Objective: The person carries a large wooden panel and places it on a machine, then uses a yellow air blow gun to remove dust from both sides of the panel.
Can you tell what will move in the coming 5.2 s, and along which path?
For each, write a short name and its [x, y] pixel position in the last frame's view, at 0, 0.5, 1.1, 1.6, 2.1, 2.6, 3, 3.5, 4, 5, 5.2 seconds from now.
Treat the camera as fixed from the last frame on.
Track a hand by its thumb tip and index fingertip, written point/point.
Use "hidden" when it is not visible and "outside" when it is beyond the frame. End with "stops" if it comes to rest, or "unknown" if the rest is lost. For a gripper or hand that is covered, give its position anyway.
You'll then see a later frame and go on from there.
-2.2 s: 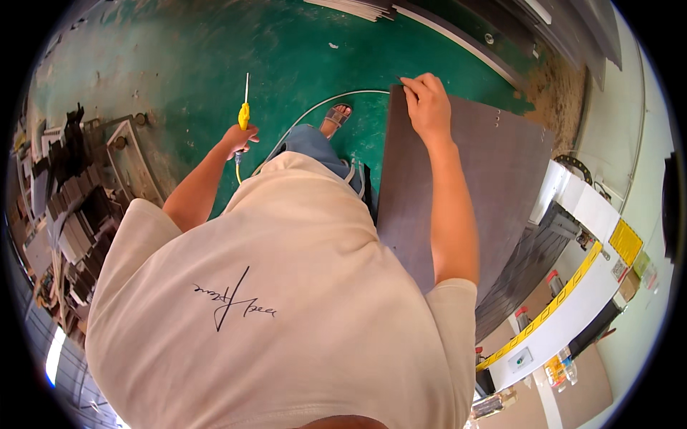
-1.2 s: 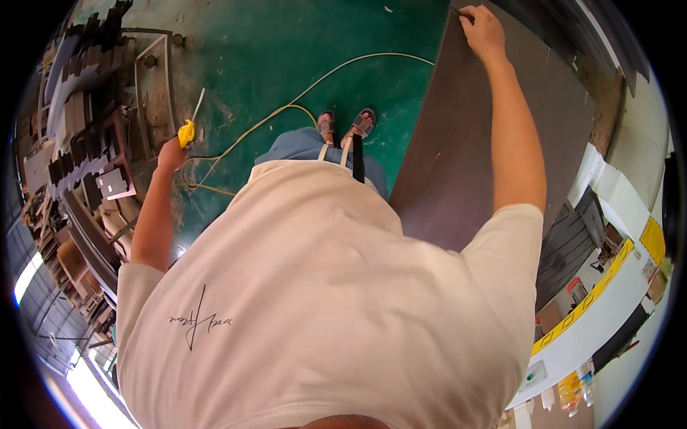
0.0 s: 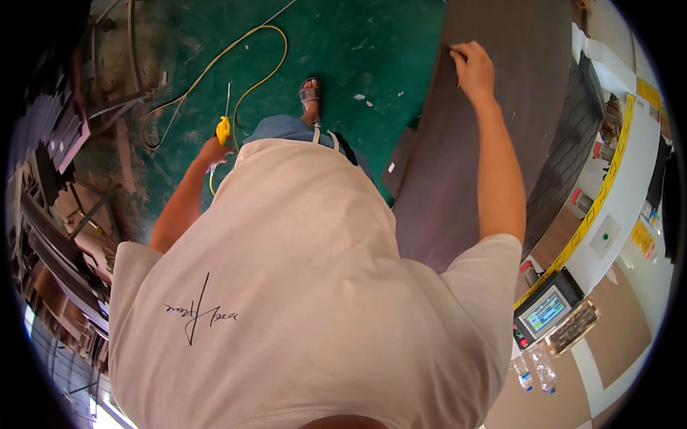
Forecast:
yellow air blow gun with hose: [223, 130] [224, 177] [217, 219] [210, 247] [230, 261] [290, 318] [311, 339] [322, 356] [361, 349] [320, 317] [323, 295]
small metal scraper blade: [449, 48] [398, 202] [365, 282] [351, 313] [340, 338] [347, 340] [348, 340] [363, 345] [351, 344] [377, 312] [381, 297]
left hand: [232, 149]/[230, 140] [235, 195]/[233, 185] [226, 232]/[226, 222] [217, 254]/[211, 246] [237, 266]/[230, 254] [287, 321]/[295, 315] [305, 343]/[301, 340] [317, 358]/[313, 357] [355, 352]/[350, 345] [311, 323]/[302, 313] [315, 305]/[304, 293]
right hand: [455, 53]/[453, 49] [409, 204]/[403, 204] [375, 287]/[370, 286] [358, 317]/[354, 315] [344, 342]/[342, 341] [347, 342]/[348, 340] [345, 341]/[345, 338] [360, 346]/[361, 343] [355, 349]/[359, 343] [381, 311]/[380, 307] [386, 296]/[385, 293]

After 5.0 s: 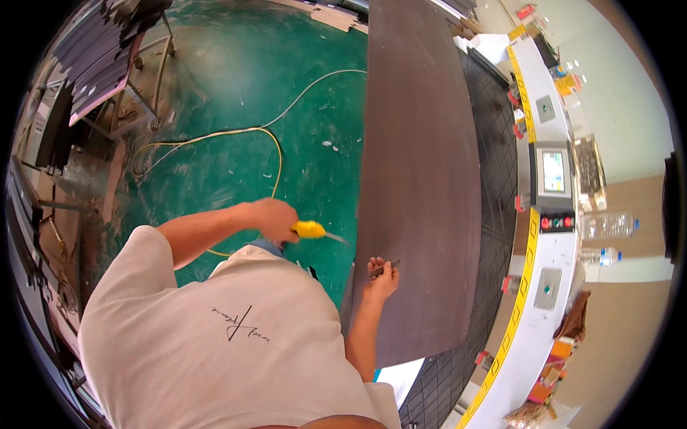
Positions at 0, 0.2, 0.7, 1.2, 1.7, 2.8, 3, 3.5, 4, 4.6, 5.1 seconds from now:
yellow air blow gun with hose: [309, 230] [316, 152] [341, 82] outside outside [411, 58] [442, 38] [438, 40] [441, 124] [366, 111] [301, 129]
small metal scraper blade: [384, 268] [383, 225] [388, 134] [388, 73] [393, 51] [571, 143] hidden hidden hidden hidden hidden
left hand: [297, 240]/[284, 231] [306, 166]/[293, 163] [332, 85]/[318, 84] outside outside [406, 51]/[401, 48] [436, 41]/[429, 38] [437, 31]/[432, 39] [383, 15]/[389, 11] [384, 48]/[394, 49] [366, 91]/[386, 99]
right hand: [389, 261]/[386, 260] [387, 217]/[385, 217] [394, 128]/[392, 129] [390, 69]/[387, 71] [393, 49]/[390, 51] [568, 139]/[573, 146] [566, 138]/[578, 142] [429, 36]/[430, 40] [433, 120]/[430, 120] [349, 98]/[351, 109] [286, 112]/[294, 118]

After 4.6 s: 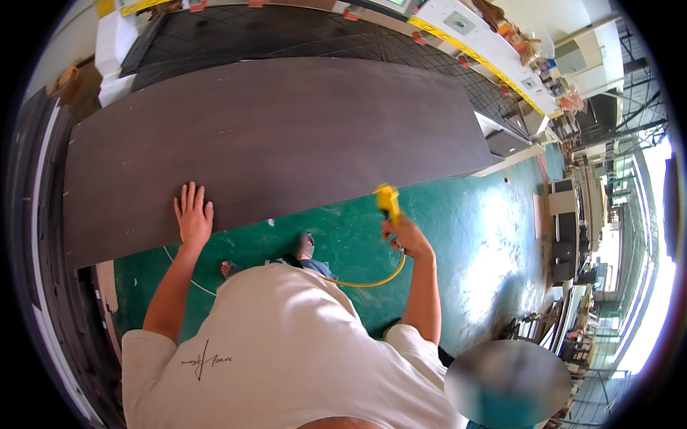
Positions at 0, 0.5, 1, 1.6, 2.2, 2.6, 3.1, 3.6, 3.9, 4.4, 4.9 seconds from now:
yellow air blow gun with hose: [388, 201] [408, 250] [404, 216] [481, 28] outside outside outside [354, 55] [342, 69] [336, 82] [368, 102]
large dark brown wooden panel: [279, 139] [279, 139] [279, 139] [308, 44] [304, 52] [287, 56] [240, 100] [239, 168] [255, 184] [299, 188] [291, 176]
left hand: [208, 203]/[200, 188] [297, 205]/[309, 179] [293, 199]/[310, 171] outside [216, 108]/[224, 100] [214, 119]/[223, 114] [249, 227]/[251, 212] [252, 293]/[255, 272] [252, 292]/[257, 280] [263, 287]/[268, 283] [280, 216]/[281, 217]
right hand: [384, 222]/[385, 216] [406, 269]/[397, 261] [407, 207]/[409, 194] [471, 28]/[475, 21] outside outside [415, 9]/[418, 14] [350, 64]/[354, 65] [339, 79]/[348, 81] [337, 89]/[343, 92] [376, 102]/[376, 100]

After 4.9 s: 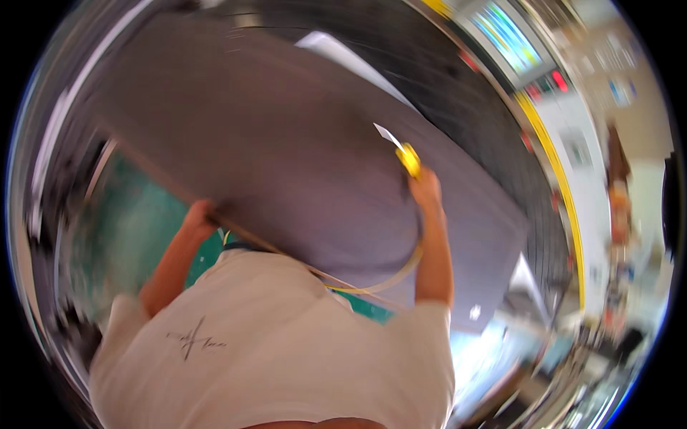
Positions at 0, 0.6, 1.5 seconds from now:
yellow air blow gun with hose: [409, 160] [380, 290] [554, 240]
large dark brown wooden panel: [311, 172] [304, 147] [429, 58]
left hand: [225, 192]/[232, 195] [228, 200]/[242, 177] outside
right hand: [416, 165]/[421, 164] [374, 272]/[365, 279] [527, 211]/[519, 190]

